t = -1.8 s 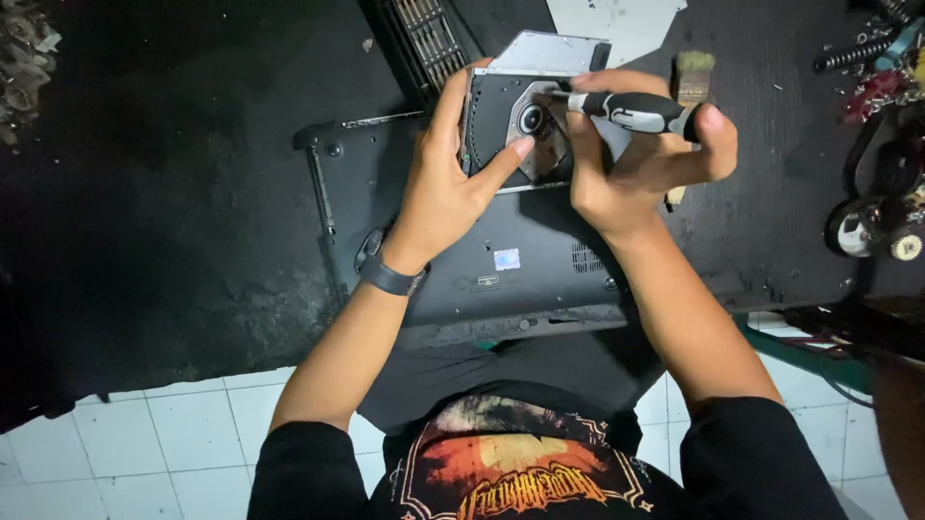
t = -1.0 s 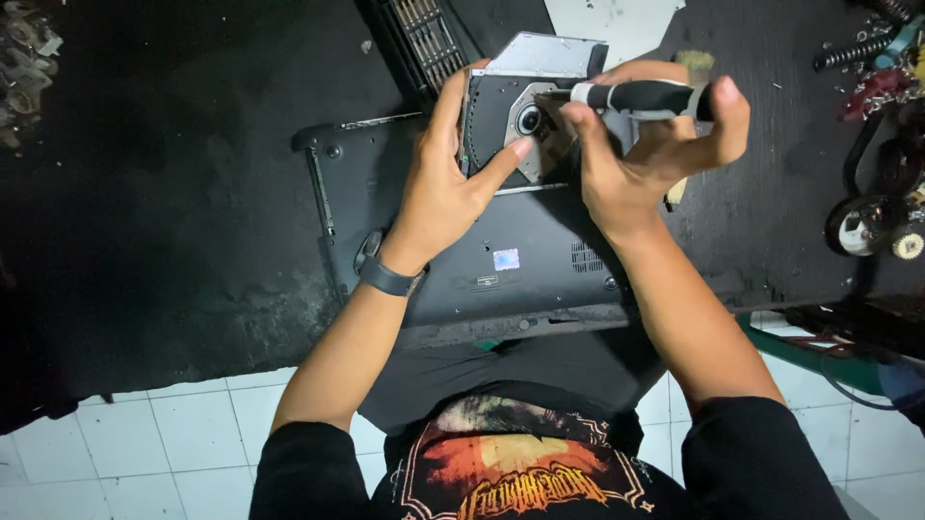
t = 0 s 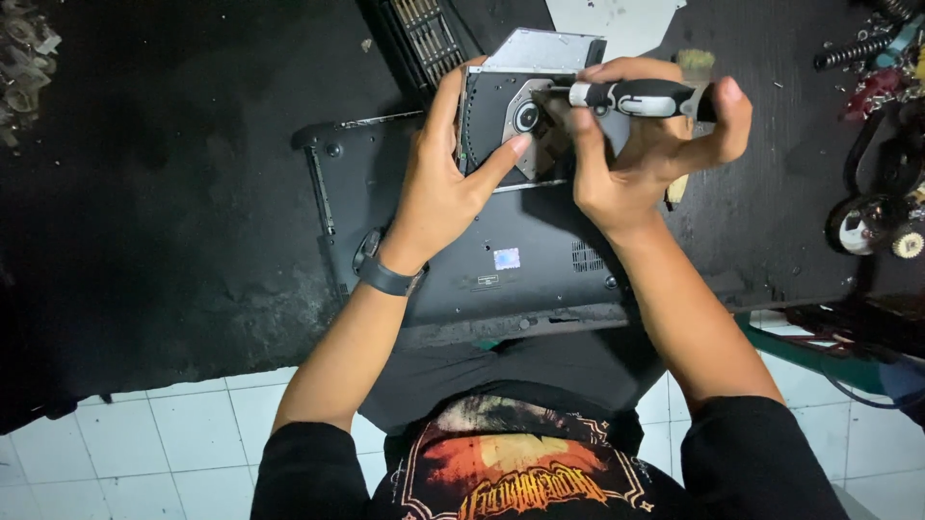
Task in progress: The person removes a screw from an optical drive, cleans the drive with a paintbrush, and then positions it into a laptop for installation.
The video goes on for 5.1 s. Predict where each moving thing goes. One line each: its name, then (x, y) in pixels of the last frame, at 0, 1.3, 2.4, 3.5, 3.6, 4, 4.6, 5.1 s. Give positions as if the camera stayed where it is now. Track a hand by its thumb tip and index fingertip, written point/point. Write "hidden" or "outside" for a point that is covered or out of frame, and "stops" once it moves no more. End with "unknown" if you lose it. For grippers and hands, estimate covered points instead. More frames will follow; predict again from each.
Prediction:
slim optical drive: (528, 110) (532, 114) (527, 112) (514, 104) (514, 104) (510, 99) stops
black and white screwdriver: (633, 97) (627, 95) (655, 92) (673, 91) stops
left hand: (524, 136)/(493, 63) (524, 136)/(496, 62) (519, 132)/(486, 51) (506, 121)/(454, 33) (504, 120)/(456, 31) (513, 127)/(447, 30) stops
right hand: (585, 103)/(712, 96) (571, 96)/(708, 88) (595, 98)/(736, 79) (637, 106)/(645, 88) (643, 100)/(767, 65) (633, 106)/(644, 90) (634, 107)/(658, 80) (633, 107)/(652, 90)

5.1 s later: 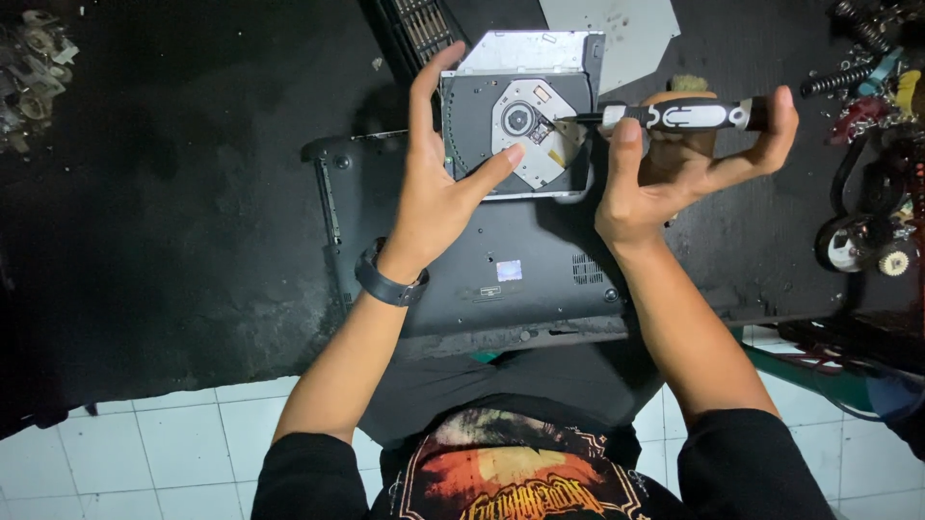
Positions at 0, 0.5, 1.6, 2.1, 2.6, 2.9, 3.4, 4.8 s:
slim optical drive: (520, 116) (516, 111) (531, 131) (530, 130) (530, 131) (528, 130) (532, 130) (534, 134)
black and white screwdriver: (668, 116) (667, 116) (651, 137) (656, 135) (650, 138) (644, 142) (649, 125) (616, 144)
left hand: (518, 144)/(459, 54) (514, 144)/(450, 50) (529, 149)/(537, 144) (526, 144)/(537, 141) (522, 143)/(531, 140) (522, 143)/(531, 138) (530, 149)/(519, 101) (526, 150)/(496, 69)
right hand: (633, 128)/(649, 112) (634, 129)/(670, 94) (609, 152)/(620, 148) (615, 153)/(718, 99) (607, 145)/(736, 123) (597, 146)/(656, 107) (615, 120)/(736, 115) (583, 136)/(677, 153)

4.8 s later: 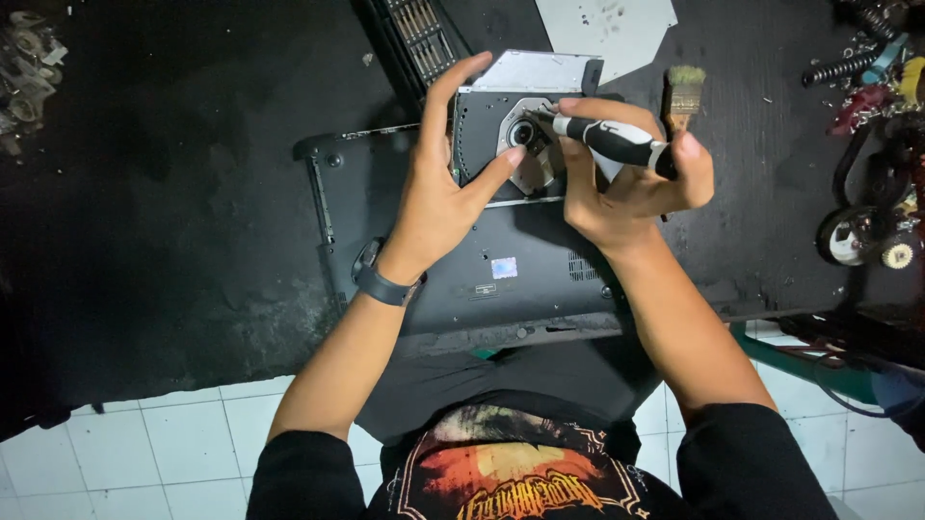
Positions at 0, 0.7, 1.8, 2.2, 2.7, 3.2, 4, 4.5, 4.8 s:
black and white screwdriver: (607, 139) (605, 134) (597, 141) (589, 152) (593, 147) (603, 142) (597, 141) stops
left hand: (517, 145)/(484, 62) (517, 144)/(487, 63) (506, 129)/(491, 115) stops
right hand: (575, 130)/(668, 147) (569, 116)/(668, 137) (557, 154)/(665, 141) (584, 144)/(651, 168) (566, 139)/(661, 161) (565, 151)/(670, 144) (556, 156)/(660, 145) (544, 151)/(651, 154) (535, 141)/(646, 141)

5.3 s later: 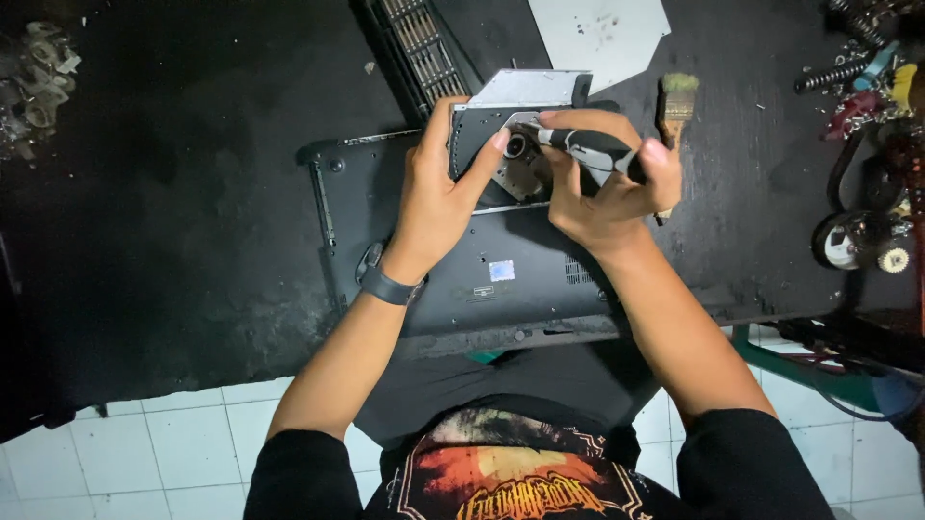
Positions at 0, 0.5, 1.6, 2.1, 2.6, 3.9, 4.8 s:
slim optical drive: (517, 140) (518, 141) (502, 119) stops
black and white screwdriver: (582, 147) (581, 150) (624, 160) (616, 155) (594, 159) (594, 148) (593, 158)
left hand: (502, 137)/(487, 116) (504, 139)/(489, 117) (503, 141)/(458, 87) (508, 145)/(464, 89) (507, 143)/(468, 96) (499, 139)/(461, 105) (502, 141)/(462, 103)
right hand: (556, 139)/(637, 153) (546, 136)/(630, 157) (590, 157)/(711, 179) (574, 153)/(694, 172) (558, 149)/(647, 181) (566, 141)/(656, 165) (550, 145)/(667, 182)

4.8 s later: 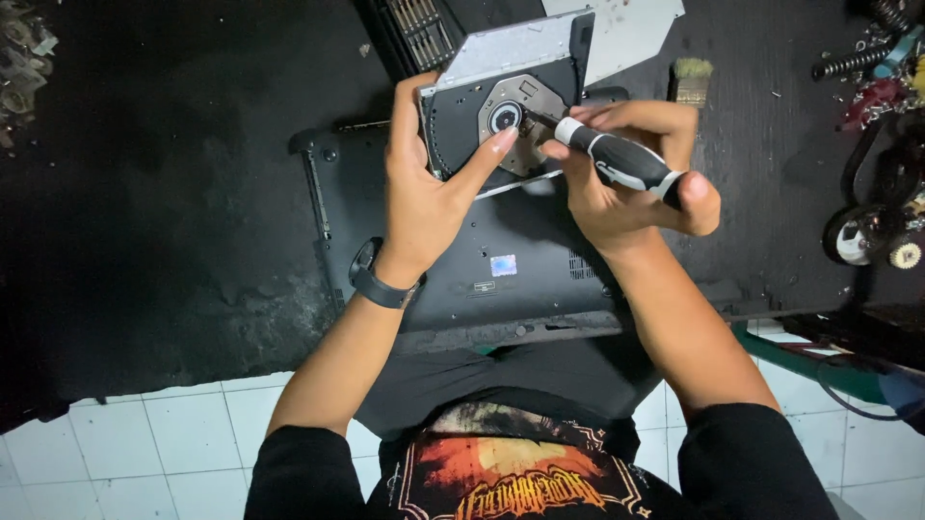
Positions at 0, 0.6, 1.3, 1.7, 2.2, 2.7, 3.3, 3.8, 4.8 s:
black and white screwdriver: (607, 153) (604, 156) (642, 165) (626, 154) (617, 145) (616, 145) (609, 145) stops
right hand: (559, 137)/(690, 182) (562, 130)/(680, 189) (599, 148)/(737, 207) (584, 141)/(713, 180) (600, 146)/(702, 164) (587, 152)/(704, 162) (579, 151)/(695, 165) (556, 140)/(669, 170) (593, 119)/(663, 155)

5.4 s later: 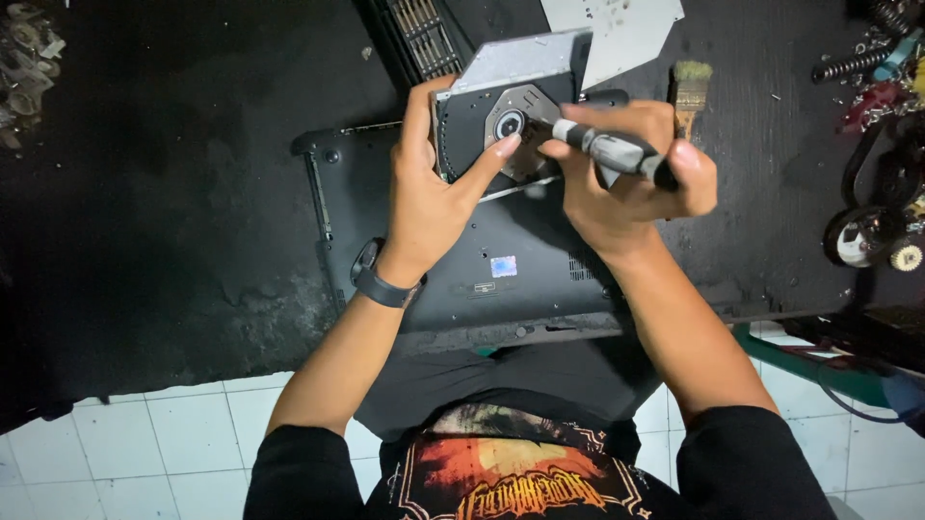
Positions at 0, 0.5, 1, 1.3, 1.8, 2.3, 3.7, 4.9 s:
slim optical drive: (513, 116) (505, 114) (505, 114) (506, 112) (497, 107) (501, 105) (494, 126) (502, 133)
black and white screwdriver: (604, 149) (747, 116) (706, 89) (691, 90) (684, 88) (682, 83) (714, 126) (674, 142)
wooden-handled paintbrush: (684, 120) (684, 120) (684, 120) (684, 120) (684, 120) (684, 120) (675, 133) (576, 186)
left hand: (510, 140)/(470, 93) (500, 140)/(453, 76) (497, 137)/(458, 83) (490, 130)/(458, 77) (502, 138)/(444, 74) (510, 144)/(448, 73) (412, 108)/(439, 84) (419, 105)/(458, 76)
right hand: (545, 136)/(663, 159) (705, 99)/(868, 130) (658, 75)/(810, 69) (646, 83)/(787, 69) (636, 80)/(776, 61) (634, 74)/(787, 63) (663, 149)/(711, 171) (656, 188)/(638, 181)

